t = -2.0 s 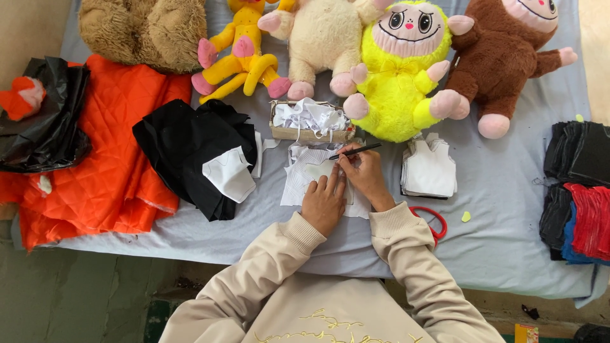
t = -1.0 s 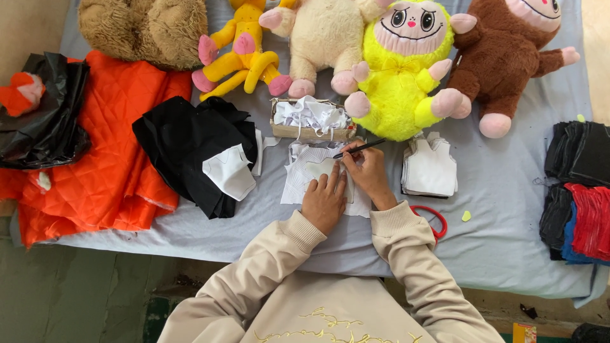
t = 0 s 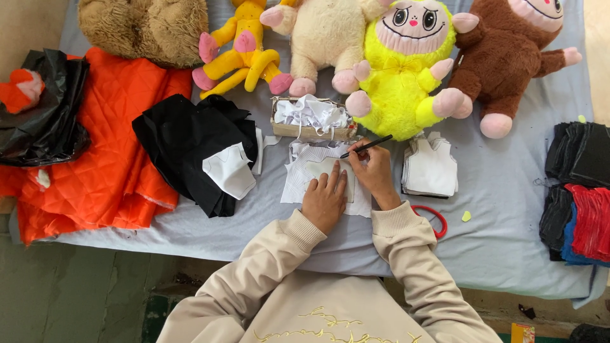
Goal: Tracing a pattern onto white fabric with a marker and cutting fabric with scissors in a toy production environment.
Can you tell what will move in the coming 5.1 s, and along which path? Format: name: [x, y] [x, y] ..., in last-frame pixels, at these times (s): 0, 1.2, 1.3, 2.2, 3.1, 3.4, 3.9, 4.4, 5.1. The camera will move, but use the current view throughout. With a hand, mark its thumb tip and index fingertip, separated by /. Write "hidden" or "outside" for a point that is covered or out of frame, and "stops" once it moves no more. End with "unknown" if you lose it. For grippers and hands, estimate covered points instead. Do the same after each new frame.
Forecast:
black marker pen: [366, 147] [377, 151] [377, 151] [380, 153] [380, 159] [380, 162] [379, 169] [378, 176] [377, 187]
right hand: [350, 152]/[348, 150] [361, 155]/[359, 154] [363, 155]/[360, 155] [367, 157]/[364, 157] [366, 162]/[364, 163] [365, 166]/[364, 166] [366, 172]/[364, 172] [364, 179]/[362, 179] [363, 189]/[361, 190]

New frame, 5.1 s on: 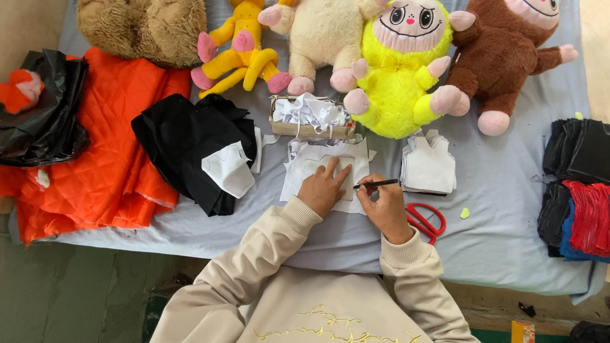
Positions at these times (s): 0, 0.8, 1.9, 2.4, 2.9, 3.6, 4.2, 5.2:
black marker pen: [376, 184] [375, 196] [375, 198] [374, 202] [373, 202] [367, 201] [367, 202] [346, 202]
right hand: [362, 187]/[360, 187] [361, 197]/[359, 197] [361, 201]/[359, 198] [360, 203]/[358, 201] [360, 204]/[357, 202] [355, 203]/[352, 200] [355, 203]/[352, 200] [333, 203]/[329, 200]

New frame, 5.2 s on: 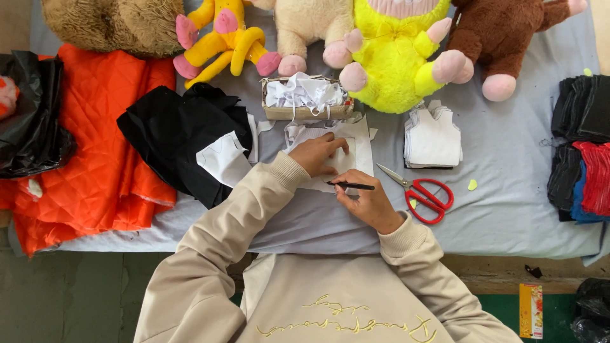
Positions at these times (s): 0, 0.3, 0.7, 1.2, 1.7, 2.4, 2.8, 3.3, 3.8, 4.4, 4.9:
black marker pen: [351, 185] [348, 184] [357, 186] [369, 186] [376, 184] [352, 182] [334, 179] stops
left hand: [335, 174]/[344, 152] [332, 176]/[344, 152] [333, 179]/[344, 152] [330, 183]/[345, 152] [327, 187]/[345, 153] [321, 171]/[342, 158] [314, 166]/[345, 157] stops
right hand: [337, 187]/[333, 184] [335, 186]/[331, 183] [344, 187]/[341, 183] [355, 186]/[352, 183] [361, 187]/[360, 184] [340, 180]/[333, 176] [320, 178]/[319, 176] stops

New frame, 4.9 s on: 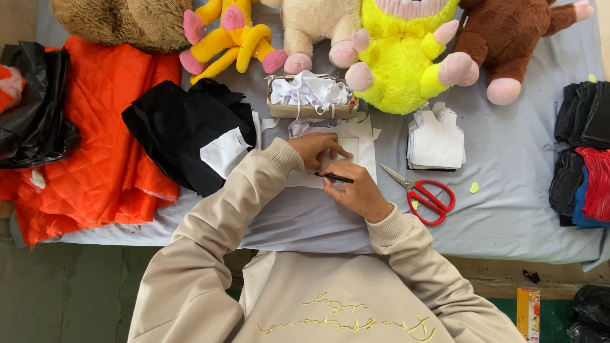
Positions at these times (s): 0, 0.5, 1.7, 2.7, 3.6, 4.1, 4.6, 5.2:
black marker pen: [335, 177] [337, 178] [341, 179] [375, 130] [311, 149] stops
left hand: [318, 165]/[349, 156] [318, 166]/[349, 157] [317, 165]/[348, 157] [342, 178]/[345, 167] [334, 179]/[334, 185] [307, 196]/[305, 201] [349, 169]/[345, 175] [353, 173]/[348, 177]
right hand: [322, 178]/[323, 175] [326, 179]/[326, 176] [331, 181]/[331, 181] [354, 135]/[352, 130] [300, 162]/[311, 164] [301, 160]/[312, 164] stops

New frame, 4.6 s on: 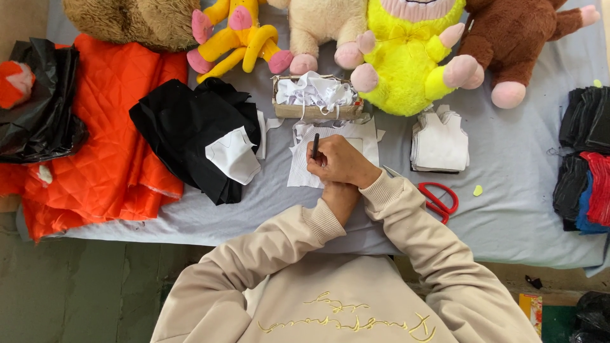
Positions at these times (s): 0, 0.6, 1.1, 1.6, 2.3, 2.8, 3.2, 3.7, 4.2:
black marker pen: [315, 149] [317, 146] [317, 144] [318, 142] [319, 142] [320, 140] [322, 141] [326, 140] [327, 138]
left hand: [352, 171]/[348, 176] [356, 175]/[350, 179] [357, 173]/[355, 180] [355, 180]/[350, 181] [356, 180]/[351, 178] [354, 182]/[350, 180] stops
right hand: [304, 161]/[314, 164] [305, 157]/[314, 160] [306, 155]/[313, 158] [307, 152]/[314, 155] [308, 151]/[313, 154] [311, 149]/[315, 153] [312, 150]/[317, 153] [316, 149]/[319, 153] [318, 148]/[323, 151]

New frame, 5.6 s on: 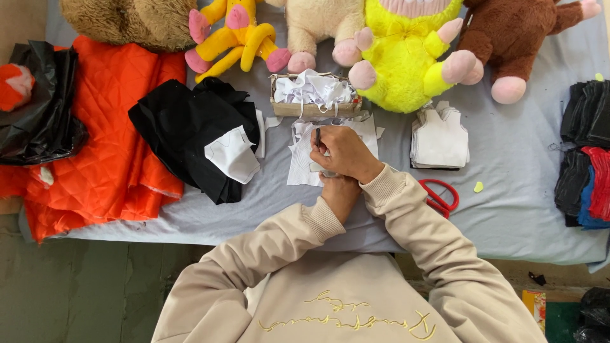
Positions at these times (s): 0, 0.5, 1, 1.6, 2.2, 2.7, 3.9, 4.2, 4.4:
black marker pen: [318, 139] [316, 138] [317, 136] [318, 134] [318, 132] [317, 130] [321, 123] stops
left hand: [354, 186]/[349, 180] [351, 182]/[348, 181] [350, 182]/[348, 180] [348, 182]/[347, 177] [349, 182]/[346, 178] [350, 181]/[348, 176] [353, 178]/[353, 165] stops
right hand: [311, 145]/[321, 152] [308, 142]/[319, 148] [309, 142]/[317, 147] [309, 141]/[317, 145] [308, 139]/[317, 144] [307, 140]/[315, 141] [309, 133]/[317, 136] stops

